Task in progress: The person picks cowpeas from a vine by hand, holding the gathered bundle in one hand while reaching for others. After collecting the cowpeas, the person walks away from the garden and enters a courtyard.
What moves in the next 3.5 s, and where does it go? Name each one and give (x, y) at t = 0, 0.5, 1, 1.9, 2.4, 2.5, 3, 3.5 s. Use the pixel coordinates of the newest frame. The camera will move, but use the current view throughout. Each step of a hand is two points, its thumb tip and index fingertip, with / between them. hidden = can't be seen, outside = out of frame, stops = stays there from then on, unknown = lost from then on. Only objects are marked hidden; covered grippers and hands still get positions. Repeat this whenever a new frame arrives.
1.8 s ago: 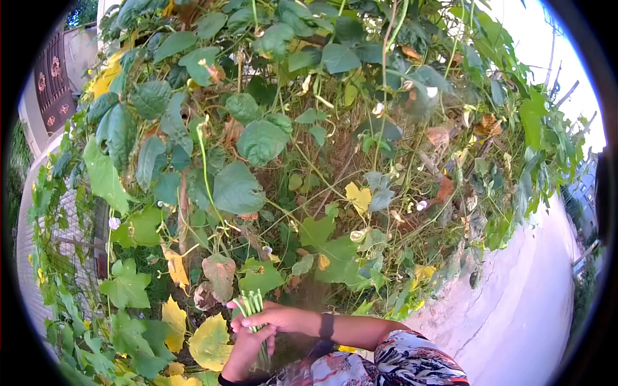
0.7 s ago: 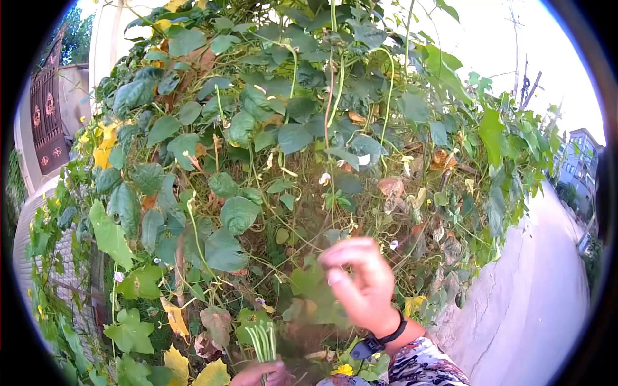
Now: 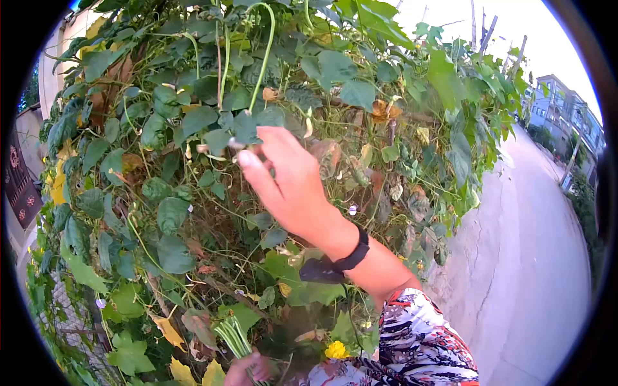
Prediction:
right hand: (245, 161)/(253, 143) (394, 68)/(391, 73) (383, 53)/(376, 53) (395, 63)/(390, 65) (398, 65)/(394, 65) (397, 65)/(392, 64) (430, 48)/(433, 25) (243, 342)/(233, 342)

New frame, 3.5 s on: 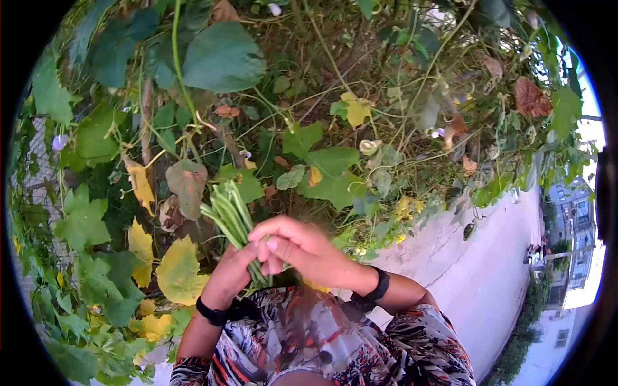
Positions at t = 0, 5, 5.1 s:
bundle of green cowpeas: (237, 227) (339, 241) (334, 242)
left hand: (260, 242)/(268, 246) (350, 243)/(354, 246) (347, 243)/(351, 251)
right hand: (271, 243)/(254, 238) (490, 152)/(487, 148) (498, 157)/(495, 154)

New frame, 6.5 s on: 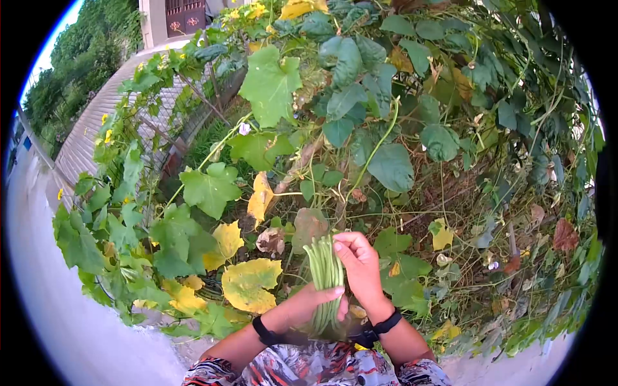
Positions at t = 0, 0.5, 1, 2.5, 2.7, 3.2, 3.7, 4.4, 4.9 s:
bundle of green cowpeas: (326, 280) (289, 259) (252, 264) (275, 278) (281, 289) (294, 273) (250, 253) (225, 258) (201, 242)
left hand: (340, 290)/(346, 289) (299, 251)/(301, 258) (228, 228)/(237, 241) (252, 249)/(257, 243) (252, 254)/(260, 256) (279, 252)/(295, 247) (249, 233)/(253, 245) (188, 216)/(194, 226) (169, 204)/(174, 215)
right hand: (337, 244)/(336, 238) (299, 298)/(303, 259) (310, 318)/(303, 299) (290, 311)/(281, 293) (298, 318)/(297, 307) (309, 299)/(310, 279) (263, 284)/(271, 266) (297, 298)/(305, 285) (330, 287)/(331, 276)

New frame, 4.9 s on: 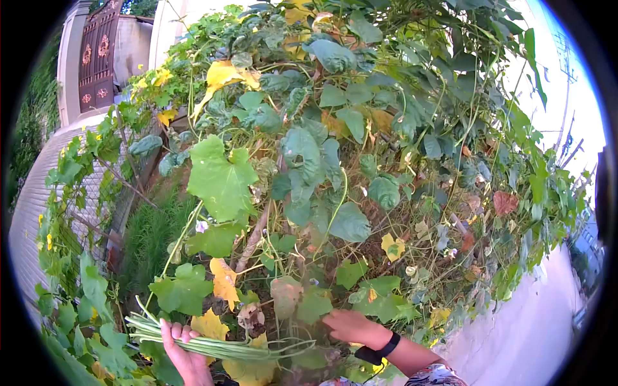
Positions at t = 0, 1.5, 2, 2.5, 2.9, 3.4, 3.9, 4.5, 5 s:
bundle of green cowpeas: (208, 346) (209, 357) (217, 355) (195, 359) (174, 366) (150, 346) (170, 322) (178, 327) (192, 335)
left hand: (159, 321)/(169, 330) (173, 329)/(181, 338) (179, 327)/(186, 336) (173, 333)/(182, 348) (170, 353)/(175, 355) (142, 327)/(136, 311) (179, 315)/(174, 306) (191, 330)/(184, 318) (202, 342)/(194, 331)
right hand: (332, 333)/(327, 325) (436, 80)/(427, 81) (410, 102)/(408, 104) (354, 120)/(363, 89) (183, 155)/(175, 128) (243, 213)/(256, 195) (276, 219)/(266, 199) (296, 222)/(280, 222) (202, 277)/(183, 258)

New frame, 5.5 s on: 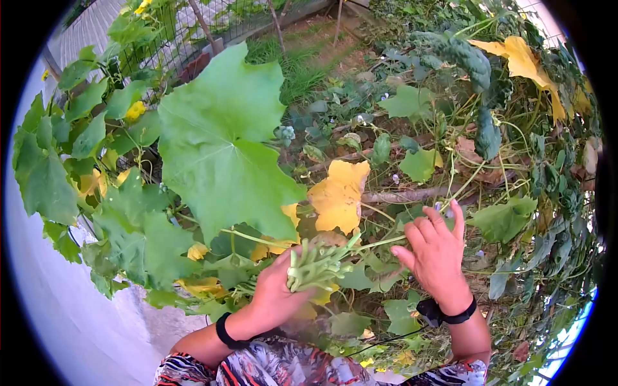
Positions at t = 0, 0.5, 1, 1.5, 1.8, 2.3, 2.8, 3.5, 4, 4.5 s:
bundle of green cowpeas: (311, 268) (292, 248) (275, 281) (141, 372) (163, 336) (299, 313) (286, 303) (236, 315) (170, 360) (143, 376)
left hand: (314, 283)/(310, 252) (311, 262)/(306, 239) (300, 272)/(289, 268) (145, 360)/(133, 339) (186, 352)/(173, 341) (308, 325)/(298, 319) (294, 320)/(286, 315) (246, 343)/(237, 337) unknown
right hand: (396, 249)/(412, 228) (372, 292)/(378, 260) (328, 341)/(327, 332) (321, 348)/(319, 345) (322, 342)/(321, 340) (336, 335)/(343, 332) (325, 324)/(338, 316) (321, 329)/(330, 324) unknown

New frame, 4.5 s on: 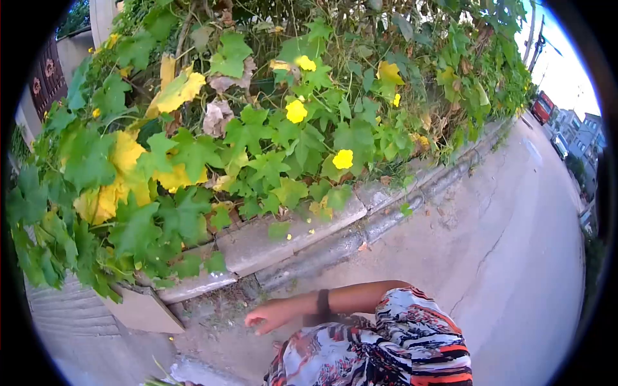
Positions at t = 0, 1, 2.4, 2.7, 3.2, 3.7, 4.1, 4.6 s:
bundle of green cowpeas: (164, 381) outside hidden hidden hidden hidden hidden hidden
left hand: (189, 384)/outside outside unknown
right hand: (262, 335)/(250, 327) outside unknown

